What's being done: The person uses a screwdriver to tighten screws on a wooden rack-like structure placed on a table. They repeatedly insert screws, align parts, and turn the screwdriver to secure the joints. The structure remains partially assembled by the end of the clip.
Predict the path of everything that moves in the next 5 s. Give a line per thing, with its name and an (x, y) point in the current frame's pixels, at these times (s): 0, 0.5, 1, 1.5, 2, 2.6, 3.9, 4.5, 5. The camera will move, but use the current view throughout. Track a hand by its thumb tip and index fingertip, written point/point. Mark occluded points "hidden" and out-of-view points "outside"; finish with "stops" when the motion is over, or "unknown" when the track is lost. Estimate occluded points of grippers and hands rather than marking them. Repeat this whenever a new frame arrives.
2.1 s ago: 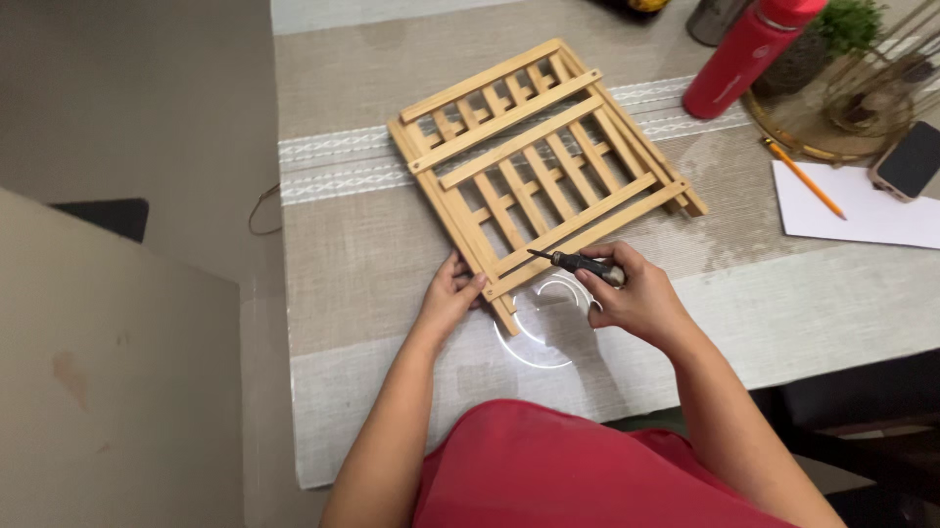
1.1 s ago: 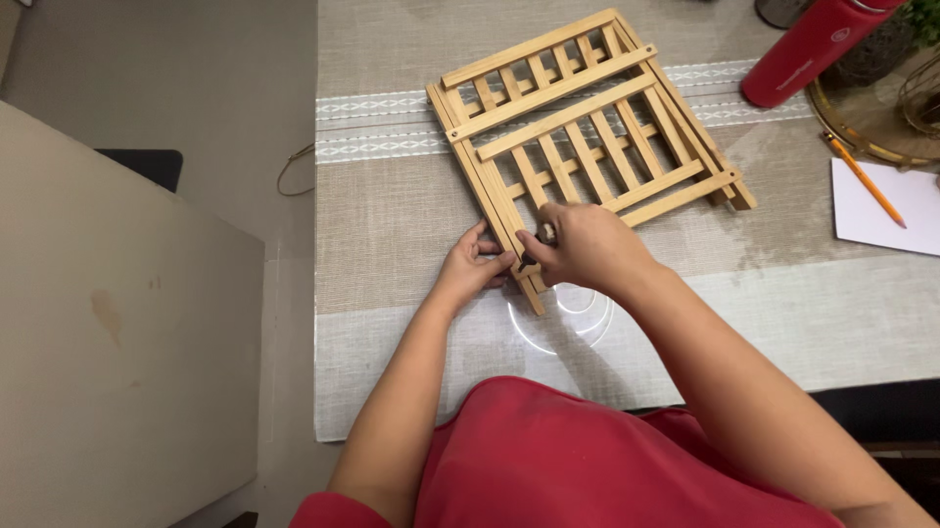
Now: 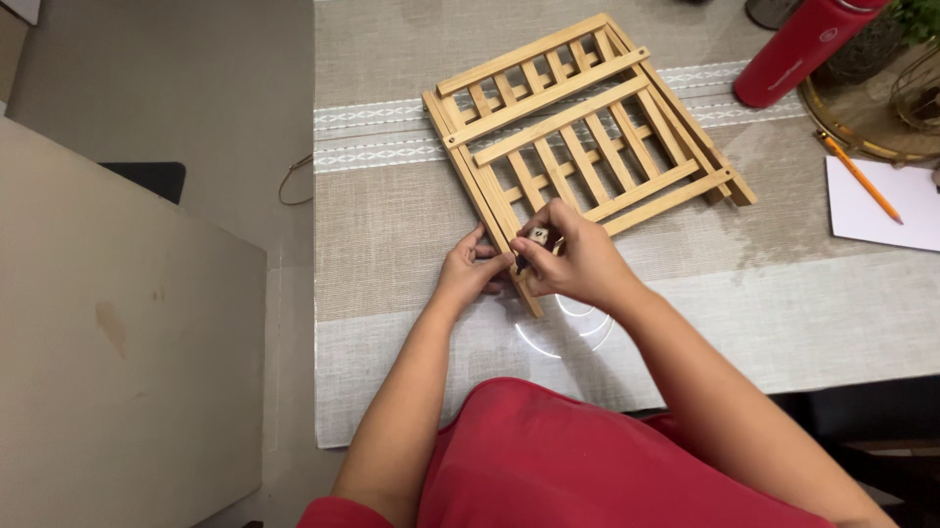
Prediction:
left hand: (511, 256)/(482, 220) (511, 256)/(486, 221) (507, 256)/(484, 222) (509, 262)/(485, 224) (511, 262)/(484, 224) (507, 255)/(488, 233) (538, 253)/(532, 236) (523, 261)/(528, 232) (533, 265)/(529, 242)
right hand: (515, 249)/(533, 237) (537, 264)/(532, 246) (523, 253)/(519, 249) (508, 223)/(525, 230) (512, 270)/(521, 243) (541, 243)/(524, 221) (532, 240)/(541, 227) (530, 256)/(517, 237) (530, 256)/(519, 237)

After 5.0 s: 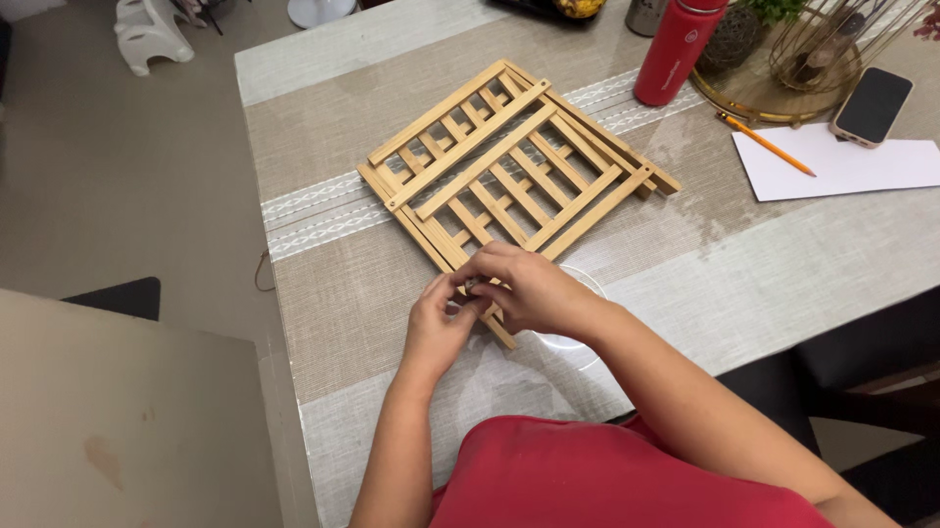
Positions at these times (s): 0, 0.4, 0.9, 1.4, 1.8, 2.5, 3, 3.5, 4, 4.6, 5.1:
right hand: (473, 297)/(459, 281) (472, 293)/(469, 282) (488, 299)/(469, 290) (470, 303)/(455, 289) (463, 300)/(450, 275) (468, 299)/(462, 282) (471, 307)/(461, 287) (478, 314)/(463, 302) (486, 309)/(466, 300) (482, 297)/(462, 282) (469, 293)/(457, 280)

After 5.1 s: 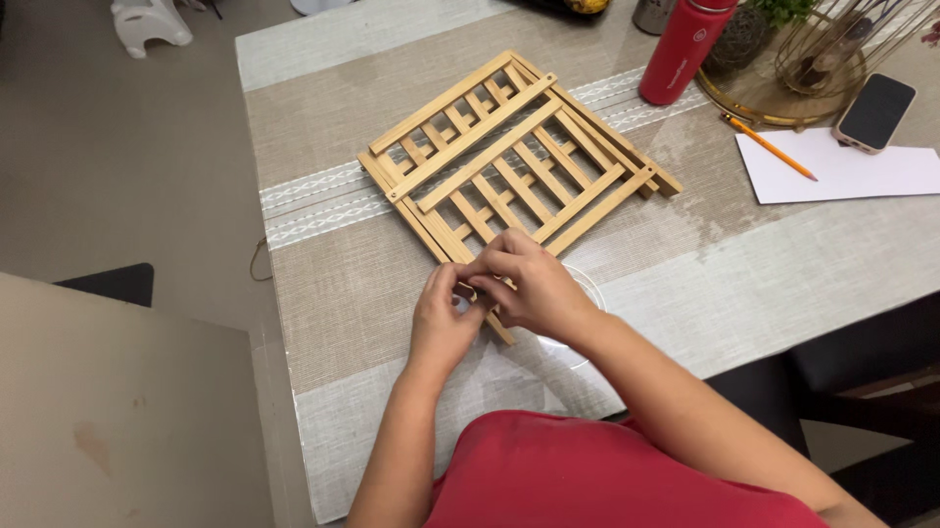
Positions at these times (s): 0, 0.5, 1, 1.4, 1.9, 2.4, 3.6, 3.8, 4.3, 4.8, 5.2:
right hand: (476, 287)/(464, 273) (479, 301)/(467, 291) (477, 300)/(466, 278) (507, 297)/(469, 282) (502, 296)/(475, 284) (480, 294)/(472, 280) (481, 285)/(466, 270) (494, 288)/(469, 272) (487, 283)/(475, 271) stops

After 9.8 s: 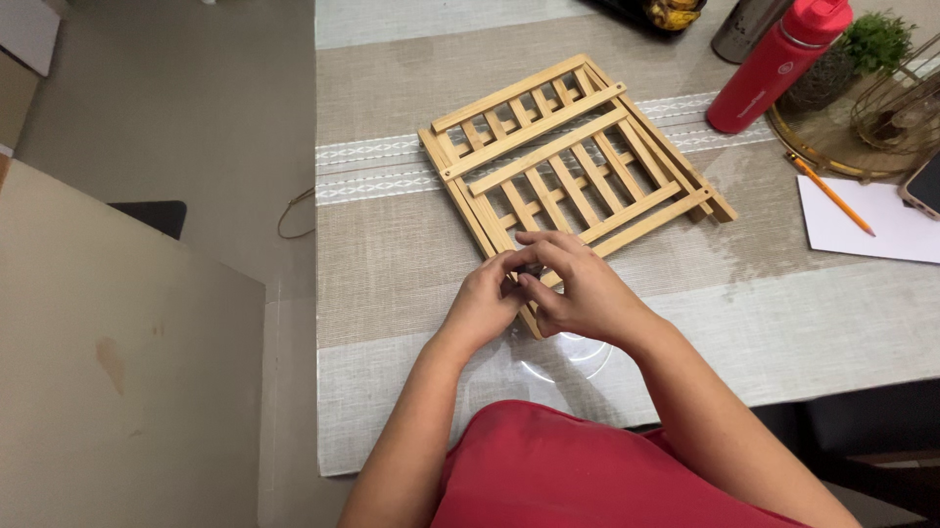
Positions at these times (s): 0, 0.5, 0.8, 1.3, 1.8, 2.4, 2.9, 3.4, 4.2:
left hand: (527, 289)/(530, 258) (531, 289)/(530, 256) (535, 286)/(512, 269) (529, 294)/(520, 256) (535, 293)/(526, 258) (530, 295)/(524, 260) (531, 293)/(529, 253) (529, 286)/(530, 256) (527, 287)/(517, 257)
right hand: (522, 287)/(514, 263) (534, 290)/(511, 269) (537, 274)/(517, 250) (535, 282)/(513, 257) (550, 287)/(513, 272) (525, 275)/(507, 257) (520, 284)/(508, 249) (535, 276)/(522, 263) (516, 278)/(508, 248)

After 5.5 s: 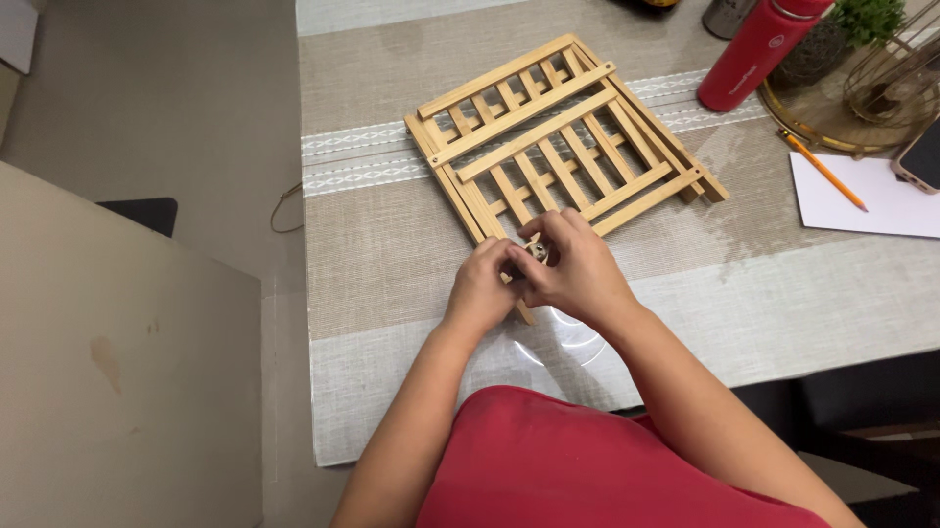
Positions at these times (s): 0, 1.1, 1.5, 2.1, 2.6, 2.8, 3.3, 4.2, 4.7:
right hand: (514, 258)/(529, 235) (507, 258)/(523, 230) (516, 263)/(510, 231) (511, 258)/(516, 230) (518, 255)/(517, 235) (540, 259)/(517, 245) (534, 266)/(517, 247) (516, 261)/(518, 239) (521, 258)/(506, 231)

